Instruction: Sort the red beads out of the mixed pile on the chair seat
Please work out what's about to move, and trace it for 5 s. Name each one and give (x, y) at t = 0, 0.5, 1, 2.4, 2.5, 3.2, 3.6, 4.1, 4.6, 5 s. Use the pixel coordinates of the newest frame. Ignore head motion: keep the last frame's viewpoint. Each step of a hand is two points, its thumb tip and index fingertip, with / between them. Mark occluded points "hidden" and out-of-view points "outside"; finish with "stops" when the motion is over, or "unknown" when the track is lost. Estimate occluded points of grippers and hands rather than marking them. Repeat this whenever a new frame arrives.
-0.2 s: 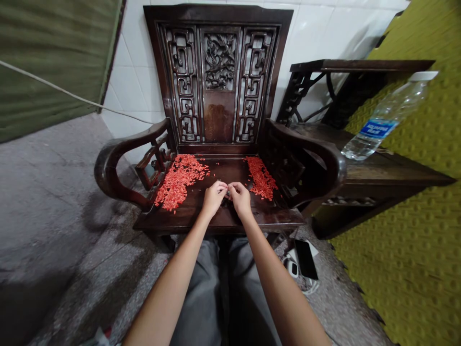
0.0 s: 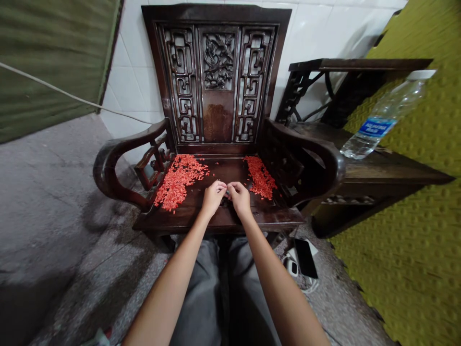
left hand: (228, 188)/(226, 188) (225, 189)/(226, 189) (227, 188)/(226, 189) (227, 187)/(226, 187) (228, 187)/(226, 187) (245, 159)/(245, 162) (190, 181)/(185, 180) (182, 178)/(181, 181) (207, 182)/(209, 180) (221, 189)/(223, 186)

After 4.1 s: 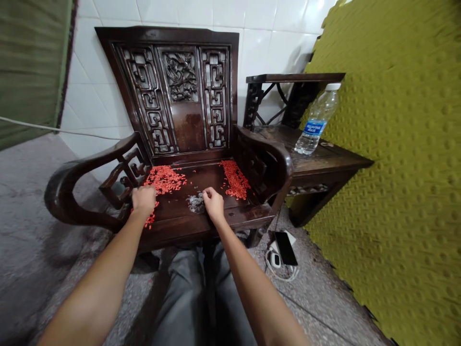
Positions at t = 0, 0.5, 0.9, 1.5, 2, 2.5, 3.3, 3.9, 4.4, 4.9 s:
left hand: (158, 191)/(157, 195) (182, 192)/(186, 189) (196, 197)/(199, 194) (196, 198)/(198, 197) (196, 199)/(199, 197) (198, 198)/(202, 197) (191, 194)/(194, 194) (194, 196)/(195, 194) (197, 199)/(198, 197) (201, 201)/(200, 199)

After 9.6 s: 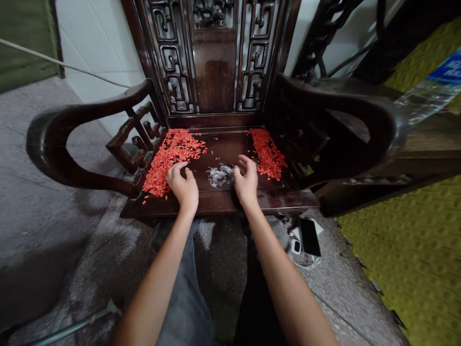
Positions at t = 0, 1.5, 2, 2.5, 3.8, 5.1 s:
left hand: (187, 169)/(189, 165) (183, 167)/(182, 168) (213, 172)/(215, 170) (220, 174)/(225, 172) (216, 174)/(220, 175) (217, 177)/(218, 175)
right hand: (238, 168)/(239, 157) (228, 167)/(226, 170) (223, 171)/(222, 173) (222, 173)/(221, 175) stops

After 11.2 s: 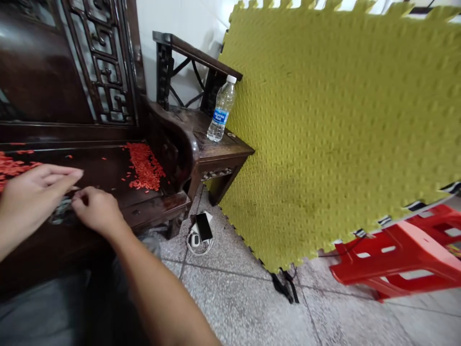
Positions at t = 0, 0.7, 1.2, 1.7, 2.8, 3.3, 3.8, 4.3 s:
small red bead: hidden hidden hidden hidden (55, 197) (13, 200) (19, 202) (41, 198)
left hand: (81, 177)/(80, 175) outside/(2, 212) outside outside (49, 200)/(55, 196) (6, 198)/(20, 199) (12, 199)/(25, 200) (39, 199)/(47, 199)
right hand: (73, 200)/(76, 198) (72, 205)/(72, 206) (62, 200)/(88, 168) (59, 212)/(67, 199) (70, 194)/(71, 200) (53, 206)/(71, 192) (62, 200)/(67, 204) (44, 192)/(47, 203)

